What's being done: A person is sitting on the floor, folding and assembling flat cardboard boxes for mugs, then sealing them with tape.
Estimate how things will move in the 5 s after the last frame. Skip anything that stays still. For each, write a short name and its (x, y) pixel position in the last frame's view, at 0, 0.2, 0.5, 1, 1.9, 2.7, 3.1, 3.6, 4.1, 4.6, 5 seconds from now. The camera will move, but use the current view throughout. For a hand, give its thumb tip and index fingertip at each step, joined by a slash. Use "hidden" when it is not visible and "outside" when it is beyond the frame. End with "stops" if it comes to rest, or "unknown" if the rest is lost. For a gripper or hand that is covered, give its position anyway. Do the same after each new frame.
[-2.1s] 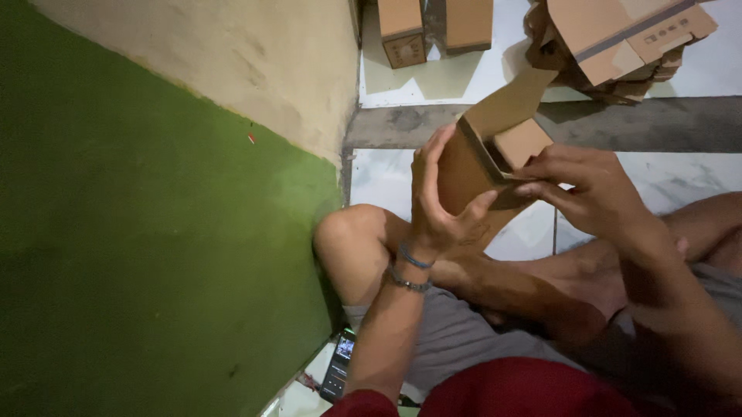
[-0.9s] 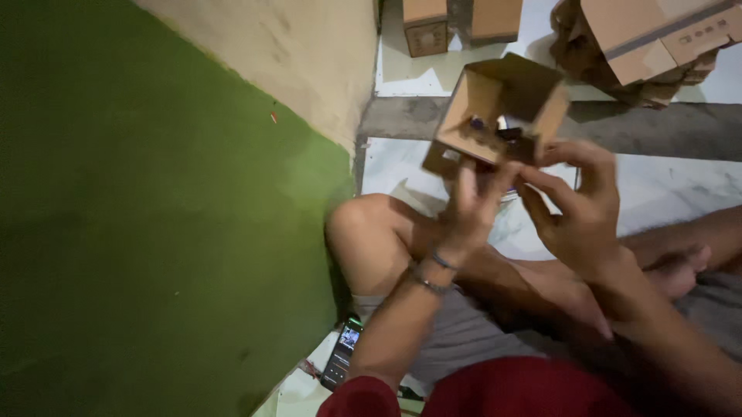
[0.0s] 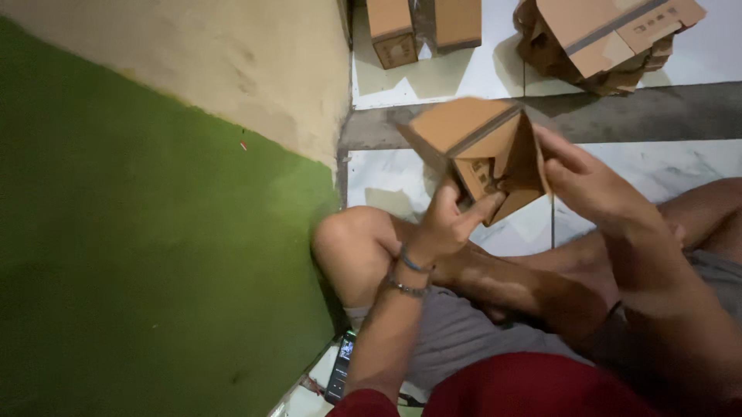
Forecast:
brown cardboard mug box: (481, 153) (479, 154) (485, 146) (485, 148) (457, 146) (413, 142) (414, 141) (420, 144) (434, 142) (453, 146) (447, 142)
left hand: (500, 199)/(502, 171) (505, 202)/(506, 193) (496, 194)/(491, 163) (491, 198)/(488, 176) (469, 192)/(469, 170) (450, 174)/(431, 153) (452, 172)/(429, 149) (446, 171)/(429, 149) (437, 171)/(440, 149) (476, 185)/(477, 165) (467, 182)/(469, 166)
right hand: (544, 162)/(513, 128) (515, 171)/(501, 158) (522, 151)/(518, 138) (513, 162)/(512, 112) (521, 157)/(502, 124) (505, 193)/(503, 205) (501, 209)/(498, 216) (500, 207)/(495, 212) (504, 226)/(500, 223) (507, 173)/(523, 157) (488, 176)/(517, 150)

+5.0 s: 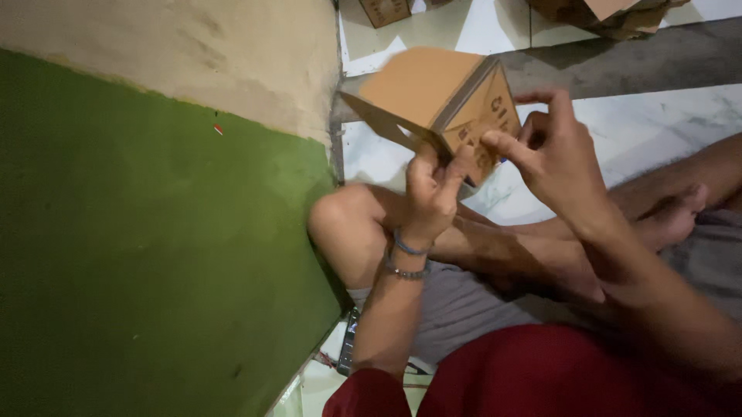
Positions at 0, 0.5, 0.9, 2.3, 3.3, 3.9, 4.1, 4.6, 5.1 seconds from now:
brown cardboard mug box: (441, 111) (459, 104) hidden hidden hidden hidden hidden hidden hidden
brown cardboard mug box: (620, 7) (620, 7) (620, 7) (620, 7) (620, 7) outside outside (564, 284) (516, 212)
left hand: (464, 155)/(467, 137) (490, 191)/(492, 177) (406, 184)/(419, 160) (219, 353)/(184, 354) (431, 218)/(444, 187) (471, 191)/(477, 170) (447, 194)/(474, 180) (465, 228)/(458, 202) (493, 261)/(479, 202)
right hand: (488, 146)/(519, 114) (503, 179)/(554, 85) (531, 180)/(525, 172) outside outside outside unknown

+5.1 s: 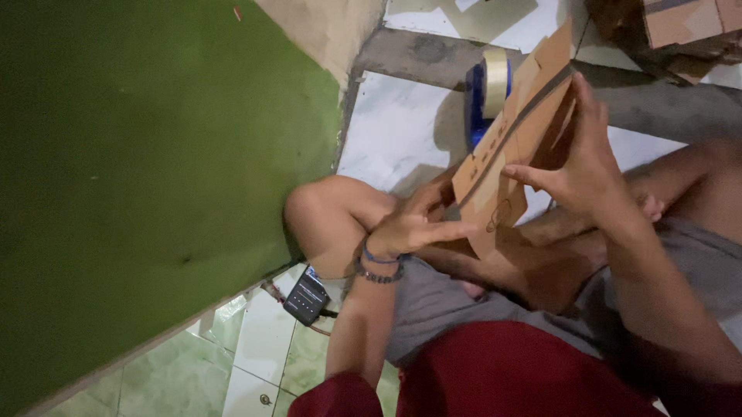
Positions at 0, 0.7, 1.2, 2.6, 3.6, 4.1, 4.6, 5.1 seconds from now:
brown cardboard mug box: (516, 151) (504, 163) (507, 165) (548, 180) (509, 223) (532, 179) (492, 158) (523, 193)
left hand: (472, 227)/(479, 170) (459, 234)/(458, 175) (466, 219)/(445, 134) (475, 199)/(462, 138) (462, 184)/(452, 198) (470, 187)/(464, 138) (475, 193)/(434, 123) (489, 218)/(455, 131)
right hand: (511, 180)/(575, 78) (501, 184)/(580, 88) (553, 179)/(538, 126) (667, 177)/(652, 130) (577, 132)/(516, 144) (676, 121)/(671, 93) (523, 175)/(515, 124) (588, 151)/(583, 138)

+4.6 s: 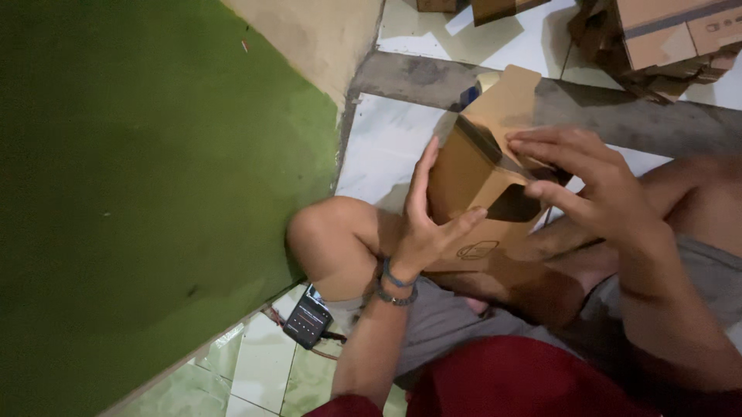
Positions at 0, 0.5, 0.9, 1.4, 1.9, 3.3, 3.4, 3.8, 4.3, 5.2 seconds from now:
brown cardboard mug box: (493, 180) (524, 212) (501, 195) (521, 177) (545, 119) (460, 150) (458, 151) (450, 154) (421, 150) (419, 166)
left hand: (481, 216)/(437, 148) (497, 240)/(458, 155) (479, 224)/(432, 157) (515, 226)/(508, 210) (489, 229)/(488, 210) (473, 206)/(462, 168) (470, 207)/(462, 169) (465, 213)/(457, 174) (439, 207)/(427, 184) (438, 224)/(434, 198)
right hand: (526, 196)/(516, 148) (585, 171)/(579, 159) (540, 211)/(528, 172) (537, 227)/(533, 210) (597, 172)/(594, 175) (508, 159)/(512, 126) (504, 161)/(509, 128) (478, 169)/(494, 137) (455, 182)/(453, 129) (456, 172)/(437, 129)

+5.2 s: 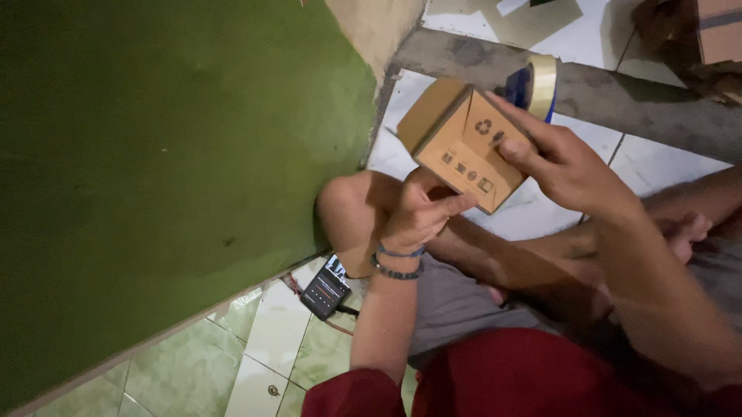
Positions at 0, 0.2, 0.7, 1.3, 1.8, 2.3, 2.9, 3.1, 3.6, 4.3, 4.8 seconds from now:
brown cardboard mug box: (464, 141) (459, 138) (464, 80) (454, 93) (457, 98) (452, 99) (450, 96) (455, 111) (467, 117) (474, 116) (457, 115)
blue tape dispenser: (533, 89) (533, 89) (523, 127) (503, 150) stops
left hand: (476, 204)/(474, 177) (477, 198)/(479, 174) (471, 143)/(466, 100) (461, 155)/(453, 112) (463, 159)/(456, 121) (458, 156)/(449, 115) (470, 167)/(467, 129) (468, 160)/(467, 133) (473, 154)/(482, 127) (516, 182)/(503, 195) (485, 167)/(473, 147)
right hand: (505, 149)/(488, 104) (504, 151)/(495, 98) (502, 159)/(546, 116) (498, 151)/(510, 149) (510, 158)/(512, 167) (516, 166)/(512, 177) (493, 181)/(491, 186) (495, 191)/(496, 186) (522, 174)/(530, 131) (526, 151)/(557, 140) (553, 164)/(571, 138)

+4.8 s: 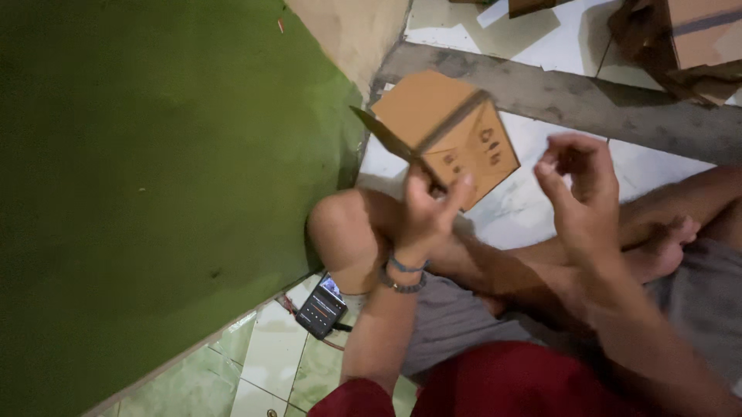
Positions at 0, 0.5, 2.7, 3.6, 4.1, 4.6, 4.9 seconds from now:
brown cardboard mug box: (441, 133) (467, 124) (434, 15) stops
brown cardboard mug box: (707, 31) (707, 31) (549, 204) (532, 184) (529, 172) (531, 148) (538, 128)
left hand: (471, 184)/(457, 164) (478, 213)/(489, 203) (425, 165)/(479, 141) (507, 221)/(500, 160) (478, 177)/(457, 142) (474, 166)/(419, 125) (500, 175)/(432, 113)
right hand: (537, 177)/(552, 152) (506, 206)/(546, 122) (656, 140)/(652, 125) (540, 174)/(604, 75) (591, 152)/(572, 161) (599, 135)/(580, 143) (598, 144)/(584, 171)

